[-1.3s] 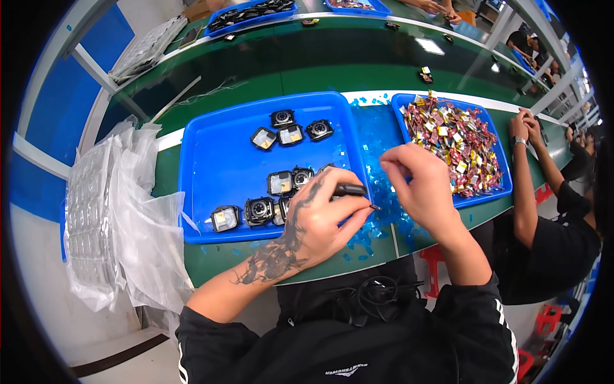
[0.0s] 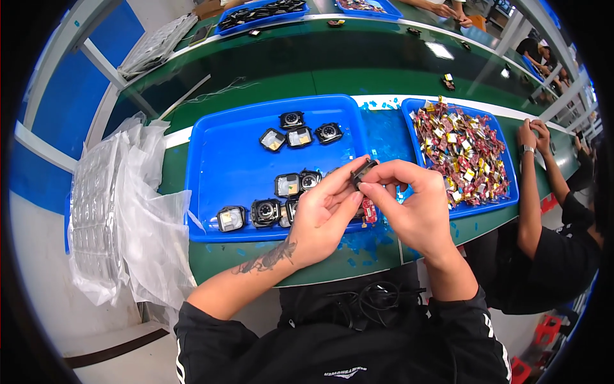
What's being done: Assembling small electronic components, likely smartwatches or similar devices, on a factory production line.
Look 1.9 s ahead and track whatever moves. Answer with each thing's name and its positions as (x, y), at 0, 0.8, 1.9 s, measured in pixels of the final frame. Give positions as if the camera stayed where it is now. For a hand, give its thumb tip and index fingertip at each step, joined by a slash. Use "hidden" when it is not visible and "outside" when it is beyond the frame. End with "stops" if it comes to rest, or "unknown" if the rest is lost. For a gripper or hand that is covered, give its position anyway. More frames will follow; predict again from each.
black watch housing with attached red circuit board: (364, 175) (355, 169) (364, 196)
left hand: (360, 198)/(364, 158) (348, 182)/(348, 144) (362, 220)/(364, 207)
right hand: (370, 185)/(371, 181) (377, 215)/(380, 192) (394, 207)/(391, 200)

